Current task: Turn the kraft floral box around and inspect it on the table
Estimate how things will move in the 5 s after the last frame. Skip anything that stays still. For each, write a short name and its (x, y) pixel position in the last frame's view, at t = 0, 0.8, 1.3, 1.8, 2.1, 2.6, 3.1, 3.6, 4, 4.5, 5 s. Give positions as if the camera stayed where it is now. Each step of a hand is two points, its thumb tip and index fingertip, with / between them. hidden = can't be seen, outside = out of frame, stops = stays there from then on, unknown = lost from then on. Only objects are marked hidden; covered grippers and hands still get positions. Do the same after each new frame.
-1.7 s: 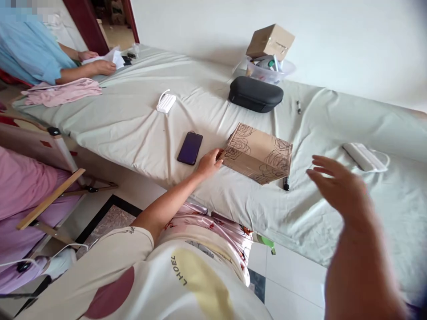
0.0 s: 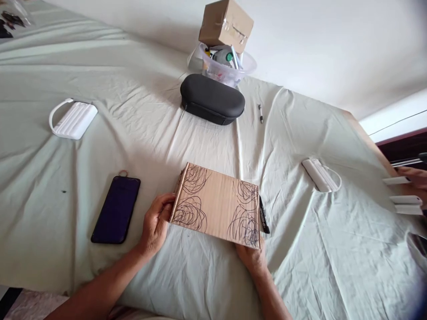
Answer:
kraft cardboard box with floral print: (218, 204) (209, 184) (212, 197) (211, 202) (208, 204) (208, 204) (208, 204) (208, 204) (206, 203) (210, 202) (210, 204)
left hand: (169, 203)/(177, 199) (180, 221)/(179, 196) (172, 223)/(172, 199) (159, 224)/(154, 201) (149, 264)/(159, 246) (151, 264)/(163, 246) (158, 255)/(165, 239) (156, 228)/(158, 210) (169, 211)/(166, 188) stops

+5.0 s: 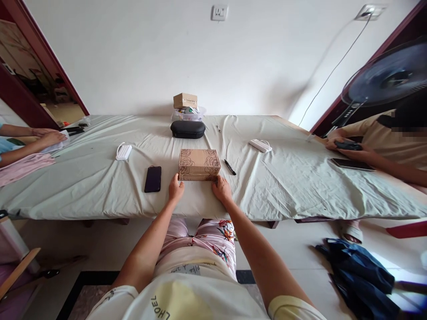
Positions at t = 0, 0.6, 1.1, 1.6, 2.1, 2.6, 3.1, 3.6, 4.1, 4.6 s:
right hand: (214, 183)/(215, 178) (214, 183)/(214, 178) (214, 183)/(214, 178) (214, 184)/(214, 178) (215, 184)/(214, 178) (216, 182)/(215, 179) (220, 180)/(223, 172) (215, 183)/(214, 177) stops

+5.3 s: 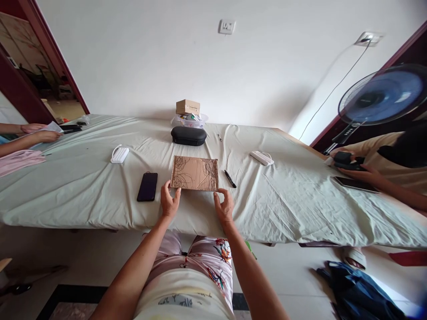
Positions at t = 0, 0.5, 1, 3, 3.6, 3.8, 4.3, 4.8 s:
left hand: (179, 189)/(170, 181) (186, 191)/(180, 179) (189, 195)/(187, 185) (193, 190)/(182, 178) (188, 193)/(183, 181) (187, 192)/(183, 182) (187, 192)/(184, 183) (187, 192)/(185, 176)
right hand: (216, 193)/(216, 191) (206, 201)/(204, 189) (209, 196)/(205, 194) (202, 194)/(208, 183) (203, 192)/(207, 188) (204, 192)/(206, 188) (202, 193)/(208, 190) (209, 191)/(214, 179)

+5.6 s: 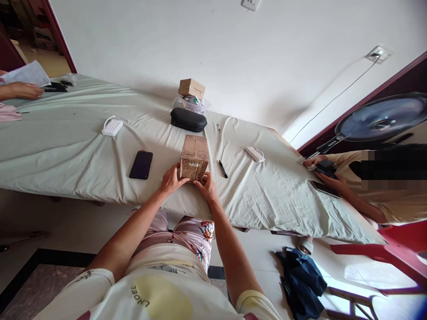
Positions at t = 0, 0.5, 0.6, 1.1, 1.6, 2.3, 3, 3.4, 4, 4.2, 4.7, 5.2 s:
left hand: (187, 179)/(180, 164) (186, 179)/(180, 165) (186, 179)/(180, 165) (184, 179)/(185, 165) (185, 176)/(181, 161) (182, 171)/(177, 159) (187, 176)/(182, 160) (193, 184)/(188, 165) (178, 171)/(181, 165) (176, 170)/(179, 164) (172, 166)/(169, 159) (185, 173)/(168, 158)
right hand: (193, 180)/(201, 175) (193, 179)/(200, 176) (194, 179)/(200, 177) (198, 177)/(205, 171) (212, 176)/(216, 168) (192, 181)/(196, 182) (193, 184)/(193, 172) (195, 182)/(191, 173) (207, 177)/(212, 166) (208, 177)/(217, 166) (205, 178)/(208, 172) (194, 177)/(212, 168)

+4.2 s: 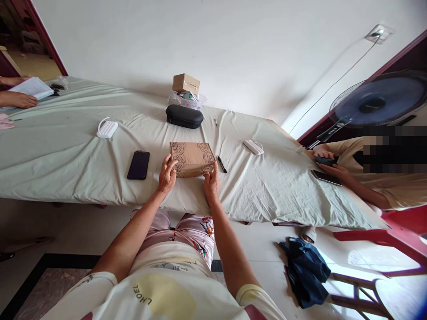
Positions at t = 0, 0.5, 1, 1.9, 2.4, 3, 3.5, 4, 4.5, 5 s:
left hand: (174, 169)/(177, 162) (170, 165)/(167, 157) (184, 171)/(166, 157) (173, 167)/(168, 161) (170, 166)/(170, 165) (177, 171)/(169, 161) (183, 173)/(169, 160) (177, 173)/(163, 157) (172, 172)/(167, 163) (172, 172)/(170, 164)
right hand: (207, 173)/(215, 162) (205, 175)/(207, 168) (193, 174)/(211, 164) (215, 174)/(217, 168) (209, 174)/(214, 164) (201, 176)/(214, 162) (195, 176)/(215, 162) (200, 175)/(211, 162) (210, 172)/(208, 168) (203, 174)/(214, 162)

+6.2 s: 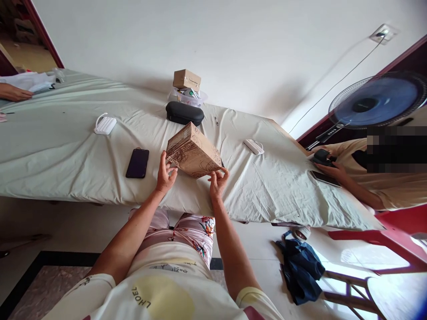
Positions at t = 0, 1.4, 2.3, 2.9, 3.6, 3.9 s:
left hand: (177, 167)/(164, 152) (178, 171)/(173, 160) (177, 168)/(174, 159) (178, 167)/(175, 157) (172, 167)/(176, 161) (171, 165)/(168, 154)
right hand: (213, 171)/(220, 169) (199, 177)/(201, 179) (201, 172)/(201, 177) (197, 173)/(199, 181) (212, 171)/(231, 163) (217, 170)/(218, 168)

